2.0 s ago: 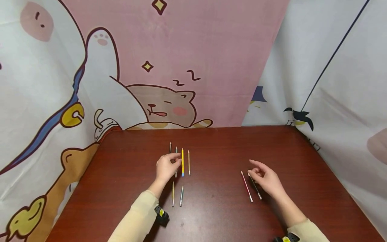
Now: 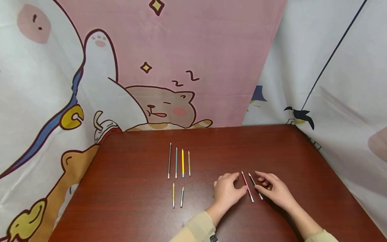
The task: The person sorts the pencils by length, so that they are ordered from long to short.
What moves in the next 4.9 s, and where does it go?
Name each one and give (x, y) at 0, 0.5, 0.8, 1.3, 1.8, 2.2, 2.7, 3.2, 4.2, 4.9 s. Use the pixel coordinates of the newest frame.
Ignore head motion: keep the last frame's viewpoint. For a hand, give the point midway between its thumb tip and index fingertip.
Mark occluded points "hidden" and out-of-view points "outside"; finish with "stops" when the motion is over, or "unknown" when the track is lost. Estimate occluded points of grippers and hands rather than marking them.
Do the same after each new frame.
red pencil: (248, 187) (248, 187) (248, 187) (248, 187) (248, 186) (247, 186) (243, 184) (241, 184) (241, 180) (239, 177)

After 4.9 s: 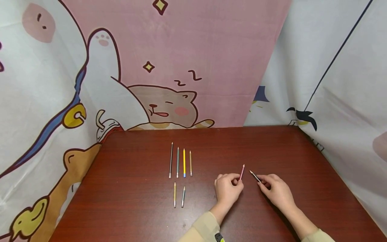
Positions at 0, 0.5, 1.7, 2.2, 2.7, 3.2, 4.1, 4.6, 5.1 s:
red pencil: (241, 177) (229, 171) (202, 160) (197, 161) stops
short black pencil: (260, 182) (260, 181) (249, 173) (238, 171) (235, 171) (229, 169) (220, 164) (213, 164) (211, 164)
left hand: (244, 179) (234, 173) (206, 163) (202, 163) stops
right hand: (263, 181) (264, 181) (253, 170) (242, 168) (239, 168) (234, 166) (223, 161) (217, 161) (215, 161)

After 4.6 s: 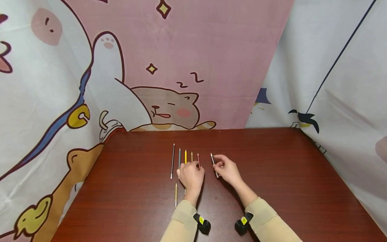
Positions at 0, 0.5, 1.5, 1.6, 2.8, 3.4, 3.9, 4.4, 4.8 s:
short black pencil: (215, 165) (212, 165) (207, 165) stops
left hand: (203, 165) (203, 164) (199, 159) (198, 159) (187, 164) (177, 170) (176, 175) (176, 182) (177, 187)
right hand: (218, 162) (216, 162) (211, 162) (211, 162) (210, 163) (213, 166) (211, 175) (205, 185) (199, 192)

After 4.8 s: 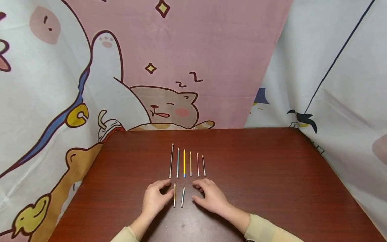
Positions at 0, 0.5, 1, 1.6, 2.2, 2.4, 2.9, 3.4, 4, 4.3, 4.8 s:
short yellow pencil: (175, 195) (175, 195) (175, 195) (172, 193) (170, 192) (169, 192) (168, 192) (169, 192) (169, 191) (170, 188) (176, 184)
short green pencil: (183, 197) (183, 197) (183, 196) (182, 196) (187, 192) (187, 191) (187, 189) (188, 190) (189, 188) (192, 186) (203, 178)
left hand: (176, 187) (177, 190) (179, 191) (177, 191) (174, 192) (173, 192) (171, 193) (171, 193) (172, 194) (173, 192) (180, 186)
right hand: (197, 192) (191, 196) (188, 197) (186, 197) (190, 193) (190, 192) (191, 191) (192, 191) (193, 189) (197, 187) (209, 180)

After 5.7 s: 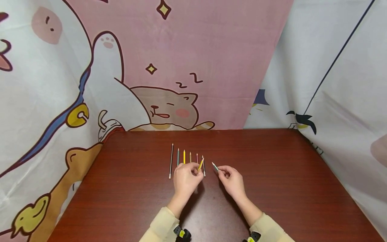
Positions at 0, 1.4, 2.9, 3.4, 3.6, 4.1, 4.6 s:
short yellow pencil: (200, 167) (208, 165) stops
short green pencil: (218, 170) (228, 165) (227, 165) (225, 165) stops
left hand: (203, 170) (211, 167) (214, 166) (213, 164) (210, 162) (207, 163) (214, 168)
right hand: (223, 171) (233, 166) (232, 165) (230, 165) stops

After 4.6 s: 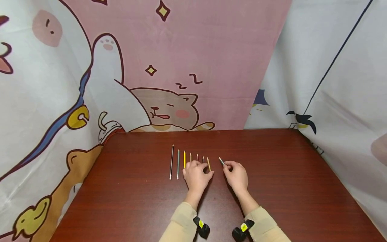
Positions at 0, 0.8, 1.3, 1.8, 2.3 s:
left hand: (215, 169) (214, 169) (208, 169) (207, 174) (207, 176)

